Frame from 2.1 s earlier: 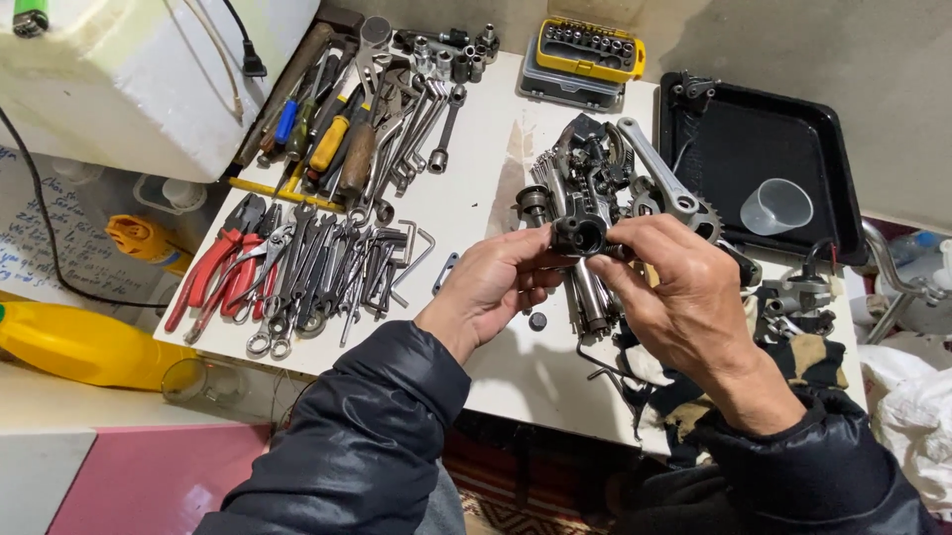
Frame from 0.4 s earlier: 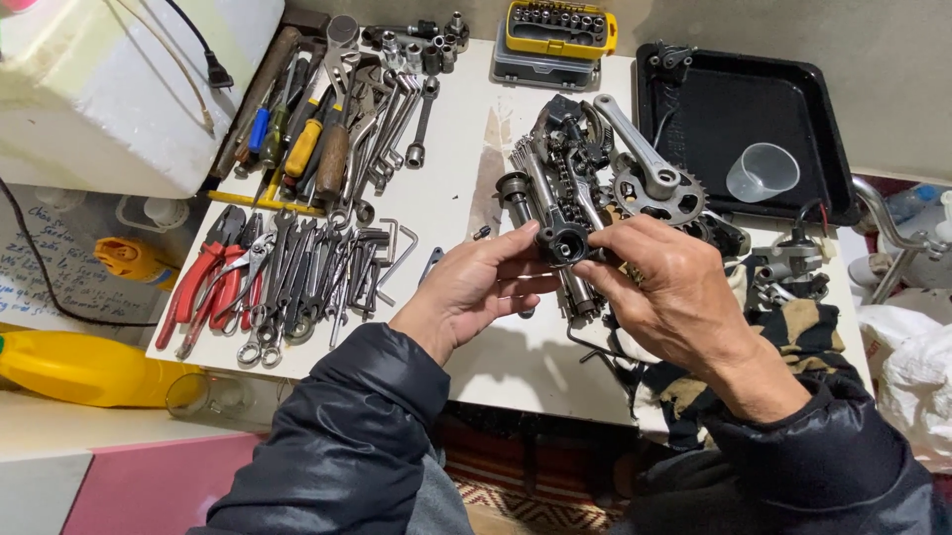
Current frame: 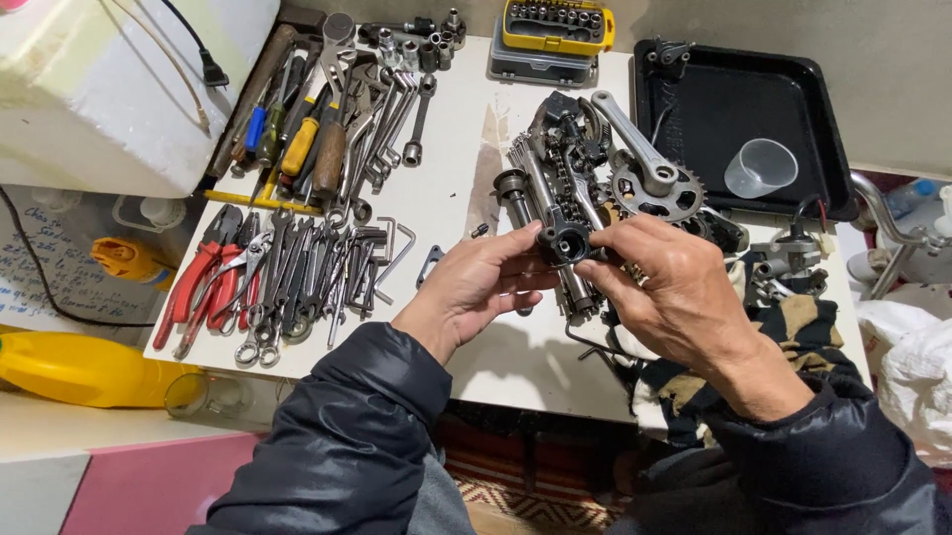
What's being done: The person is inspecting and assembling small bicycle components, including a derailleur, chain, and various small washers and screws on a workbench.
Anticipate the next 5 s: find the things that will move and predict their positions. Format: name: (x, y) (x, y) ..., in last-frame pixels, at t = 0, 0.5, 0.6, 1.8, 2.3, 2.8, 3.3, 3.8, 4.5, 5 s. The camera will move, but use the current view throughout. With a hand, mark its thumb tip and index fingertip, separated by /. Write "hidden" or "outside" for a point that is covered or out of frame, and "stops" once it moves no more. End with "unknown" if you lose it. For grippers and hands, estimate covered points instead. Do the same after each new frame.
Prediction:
black metal bicycle component with round bore and bolt lugs: (567, 242) (572, 244) (572, 243) (567, 257) (569, 260) (570, 266) stops
left hand: (536, 223)/(547, 246) (537, 223)/(550, 250) (536, 224)/(550, 251) (541, 234)/(548, 254) (548, 236)/(554, 249) (563, 236)/(560, 259) (557, 240)/(555, 255) (563, 236)/(563, 261) stops
right hand: (589, 265)/(586, 252) (593, 268)/(589, 251) (594, 267)/(591, 250) (593, 276)/(583, 259) (597, 278)/(584, 263) (596, 282)/(586, 266) stops

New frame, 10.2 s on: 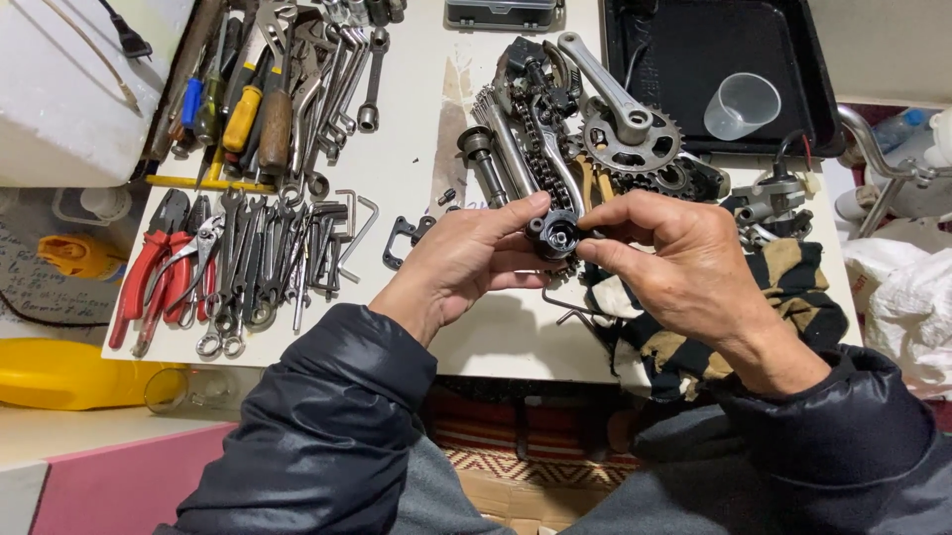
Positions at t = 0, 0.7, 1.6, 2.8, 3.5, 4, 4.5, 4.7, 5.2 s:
black metal bicycle component with round bore and bolt lugs: (555, 233) (559, 231) (558, 245) (555, 258) (556, 267) (557, 264) (554, 268) (554, 264) (556, 256)
left hand: (545, 195)/(547, 227) (549, 195)/(552, 225) (553, 191)/(546, 232) (555, 217)/(543, 247) (552, 273)/(552, 244) (557, 246)/(552, 242) (555, 275)/(550, 246) (549, 267)/(552, 241) (554, 230)/(552, 232)
right hand: (588, 247)/(584, 224) (587, 245)/(586, 221) (589, 251)/(579, 229) (592, 263)/(581, 239) (579, 272)/(569, 252) (588, 266)/(577, 241) (579, 271)/(568, 251) (579, 269)/(569, 246) (589, 262)/(579, 236)

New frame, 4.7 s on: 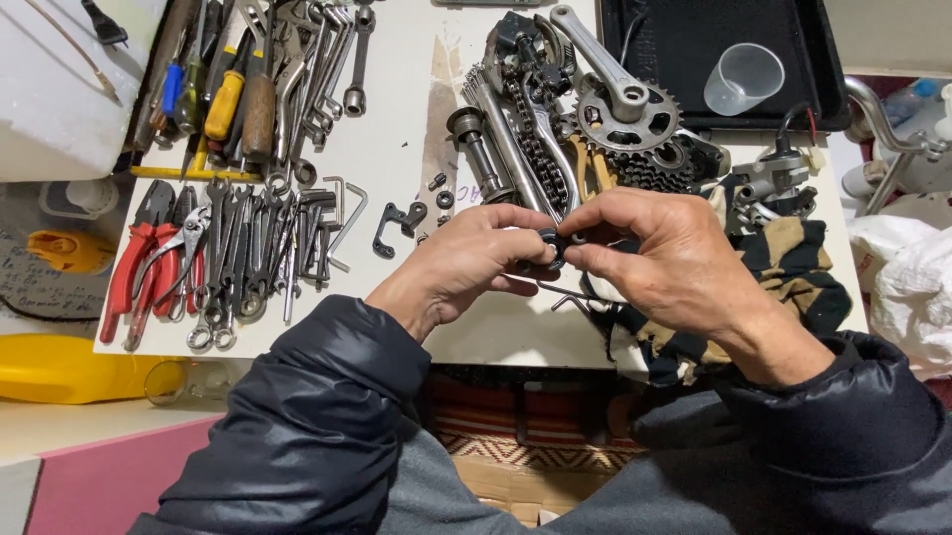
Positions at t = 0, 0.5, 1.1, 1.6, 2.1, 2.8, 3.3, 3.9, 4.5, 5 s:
left hand: (542, 254)/(546, 227) (546, 217)/(546, 218) (540, 203)/(541, 210) (538, 201)/(550, 219) (543, 211)/(551, 215) (546, 206)/(550, 222) (542, 212)/(549, 221) (543, 212)/(551, 213) stops
right hand: (573, 256)/(562, 232) (583, 248)/(572, 221) (585, 242)/(575, 211) (589, 242)/(573, 219) (576, 252)/(571, 230) (579, 248)/(569, 233) (581, 245)/(573, 232) (575, 258)/(573, 235) (580, 246)/(578, 233) (579, 250)/(572, 221)

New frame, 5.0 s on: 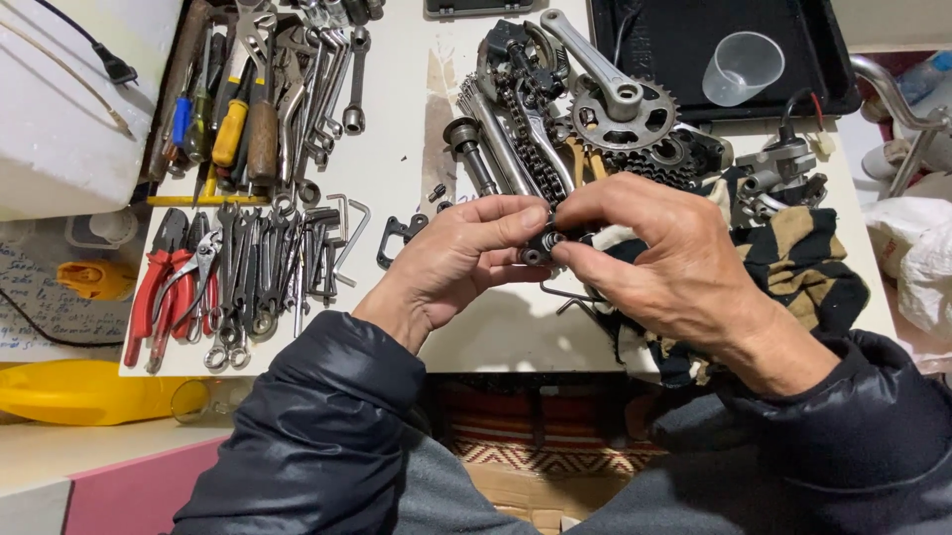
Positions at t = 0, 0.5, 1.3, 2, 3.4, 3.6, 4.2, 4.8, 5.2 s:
left hand: (532, 217)/(544, 212) (523, 194)/(547, 210) (524, 194)/(548, 208) (539, 241)/(557, 214) (524, 203)/(550, 211) stops
right hand: (566, 253)/(557, 224) (553, 261)/(558, 205) (557, 259)/(559, 203) (563, 275)/(546, 207) (567, 273)/(555, 182) (563, 270)/(551, 189) (570, 258)/(561, 172) (564, 251)/(568, 206) (549, 267)/(548, 175)

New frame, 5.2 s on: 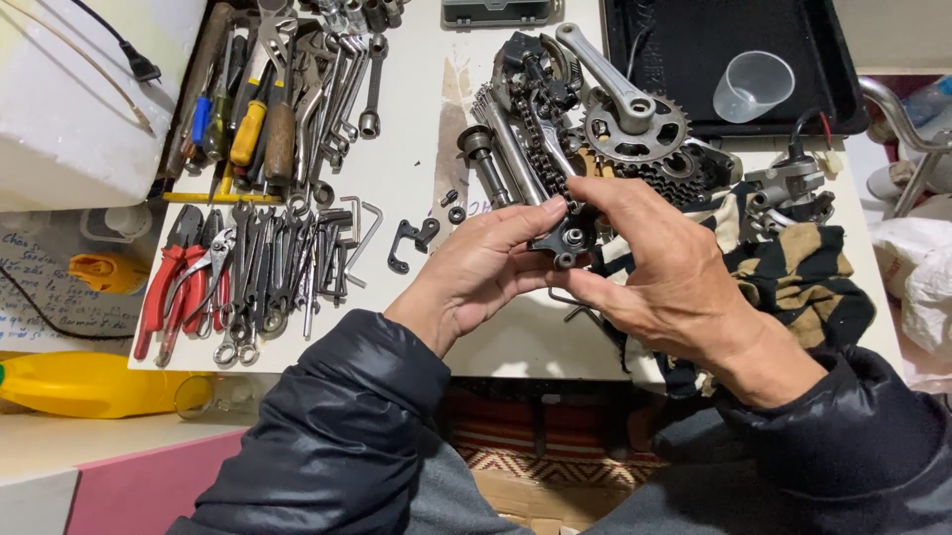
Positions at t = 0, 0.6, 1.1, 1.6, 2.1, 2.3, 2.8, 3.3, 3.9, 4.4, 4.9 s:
black metal bicycle component with round bore and bolt lugs: (570, 238) (572, 250) (570, 269) (574, 266) (581, 258) (581, 256) (579, 265) (577, 281) (583, 274) (585, 270) (592, 259)
left hand: (549, 206)/(567, 221) (566, 248)/(574, 223) (561, 264)/(573, 237) (558, 246)/(573, 220) (549, 241)/(565, 214) (551, 238)/(568, 217) (565, 255)/(582, 223) (567, 274)/(576, 249) (560, 264)/(587, 225) (572, 261)/(595, 228) (556, 239)/(584, 209)
right hand: (569, 273)/(573, 183) (579, 292)/(564, 195) (598, 315)/(537, 226) (602, 309)/(543, 218) (594, 307)/(563, 212) (587, 313)/(565, 200) (609, 313)/(555, 217) (606, 331)/(548, 235) (602, 330)/(560, 229) (601, 332)/(569, 225) (597, 320)/(575, 212)

